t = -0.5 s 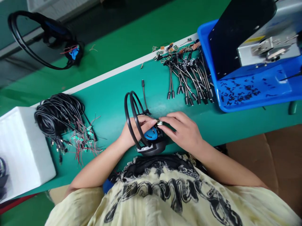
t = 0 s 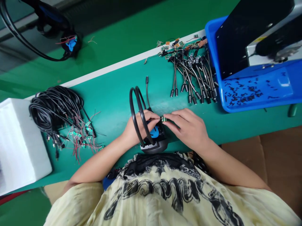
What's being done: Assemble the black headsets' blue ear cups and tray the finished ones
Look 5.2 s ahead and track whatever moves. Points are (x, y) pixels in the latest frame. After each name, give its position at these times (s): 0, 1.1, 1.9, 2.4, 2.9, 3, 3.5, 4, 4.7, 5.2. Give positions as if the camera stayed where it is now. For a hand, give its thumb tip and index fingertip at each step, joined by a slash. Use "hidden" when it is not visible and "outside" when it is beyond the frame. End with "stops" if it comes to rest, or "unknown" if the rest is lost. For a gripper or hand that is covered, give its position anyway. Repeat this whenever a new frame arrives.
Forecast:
black headset with blue ear cup: (148, 126) (145, 125) (138, 126) (138, 127) (137, 128) (135, 125) (136, 123) (144, 123) (146, 122) (147, 124)
black electric screwdriver: hidden hidden outside hidden hidden hidden hidden (262, 99) (217, 93) (200, 103)
small green circuit board: (163, 119) (159, 129) hidden hidden hidden hidden hidden hidden hidden hidden
left hand: (159, 122)/(161, 119) (157, 134)/(161, 133) (155, 133)/(160, 132) (158, 134)/(160, 132) (157, 133)/(159, 132) (155, 132)/(158, 131) (155, 131)/(157, 131) (158, 133)/(160, 131) stops
right hand: (166, 124)/(165, 117) (171, 128)/(167, 122) unknown

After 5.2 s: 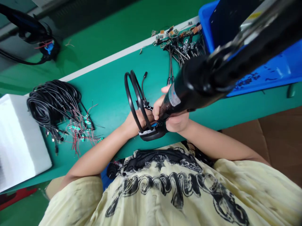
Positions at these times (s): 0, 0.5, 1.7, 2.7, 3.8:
black headset with blue ear cup: (144, 113) (144, 113) (133, 124) (131, 124) (128, 133)
black electric screwdriver: (193, 78) (180, 88) hidden hidden hidden
gooseneck microphone boom: (143, 85) (143, 85) (178, 125) (184, 126) (181, 123)
left hand: (156, 121)/(157, 119) (157, 122)/(155, 119) (151, 136)/(151, 125) (146, 133)/(152, 123) (147, 137)/(158, 129)

